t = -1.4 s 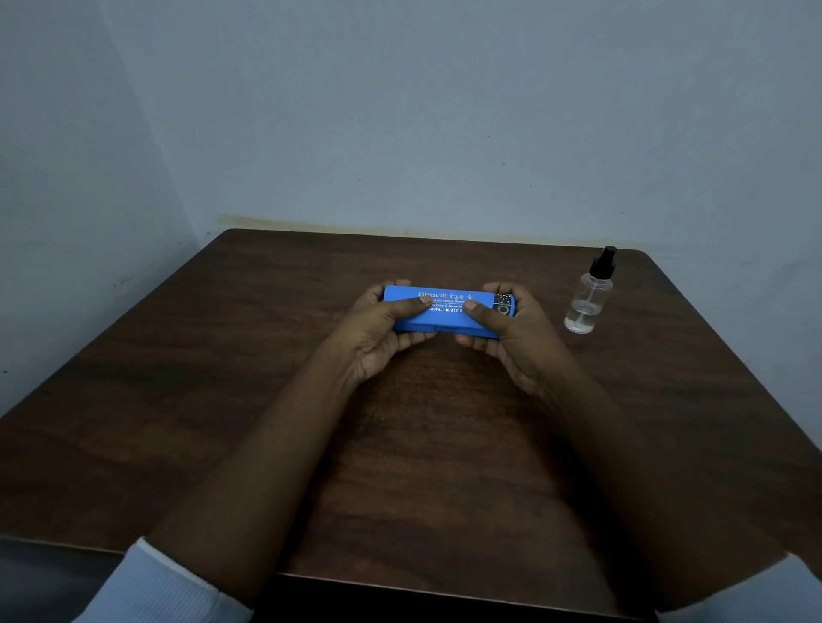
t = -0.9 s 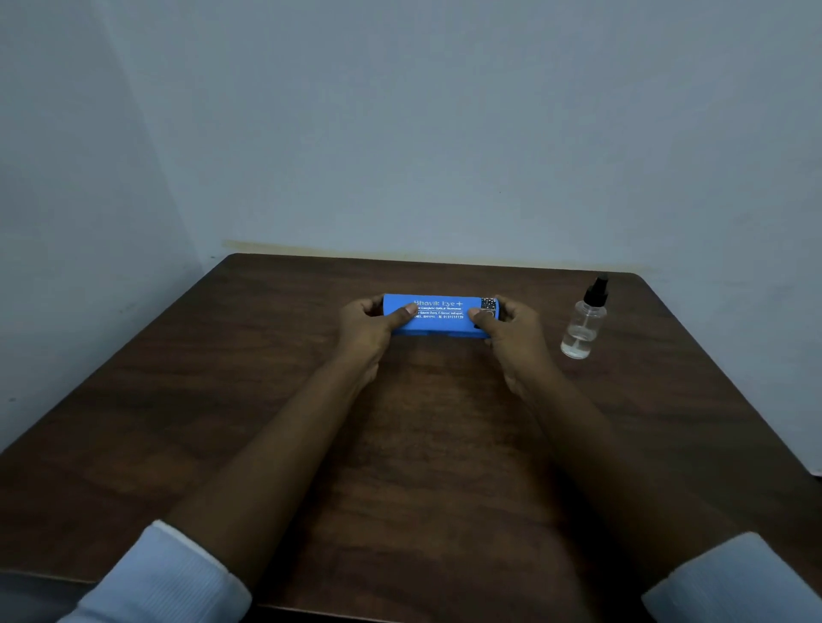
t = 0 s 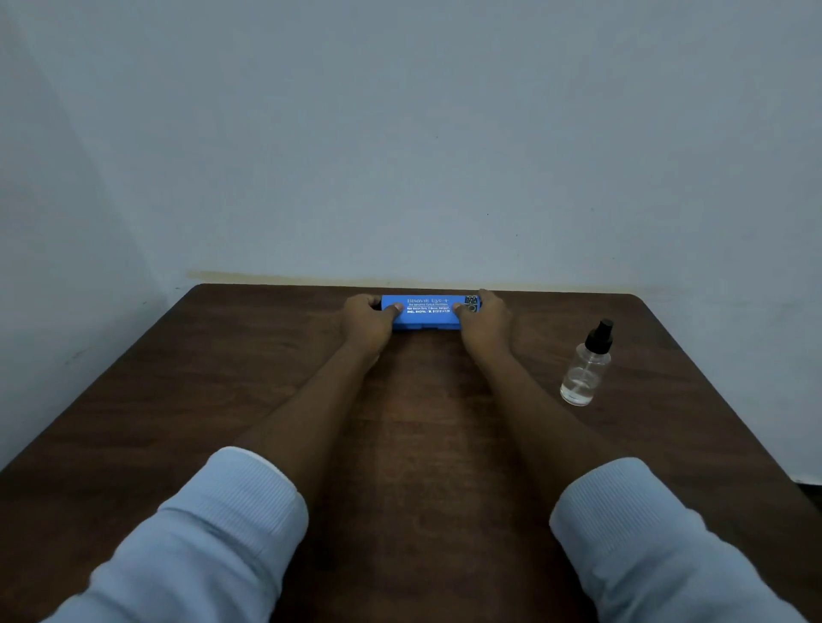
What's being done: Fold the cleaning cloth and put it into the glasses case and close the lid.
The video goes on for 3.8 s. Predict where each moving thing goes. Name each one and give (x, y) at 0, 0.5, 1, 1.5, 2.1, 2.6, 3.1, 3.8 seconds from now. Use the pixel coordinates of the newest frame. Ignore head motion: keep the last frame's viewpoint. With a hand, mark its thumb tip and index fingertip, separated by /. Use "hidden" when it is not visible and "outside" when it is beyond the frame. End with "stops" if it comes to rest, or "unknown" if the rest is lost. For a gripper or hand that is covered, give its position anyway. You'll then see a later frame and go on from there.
clear spray bottle with black cap: (588, 366) (588, 366) (588, 366) (588, 366) (583, 361) (518, 303) (504, 299) (504, 297)
left hand: (396, 304)/(387, 305) (389, 308)/(375, 304) (389, 315)/(368, 302) (522, 350)/(514, 329) (487, 380)/(470, 362) (431, 362)/(414, 350) (434, 363)/(418, 347) (434, 366)/(412, 335)
right hand: (461, 303)/(477, 301) (461, 310)/(469, 312) (471, 316)/(475, 309) (631, 315)/(671, 273) (569, 377)/(584, 354) (508, 321)/(522, 302) (496, 317)/(507, 302) (505, 328)/(518, 334)

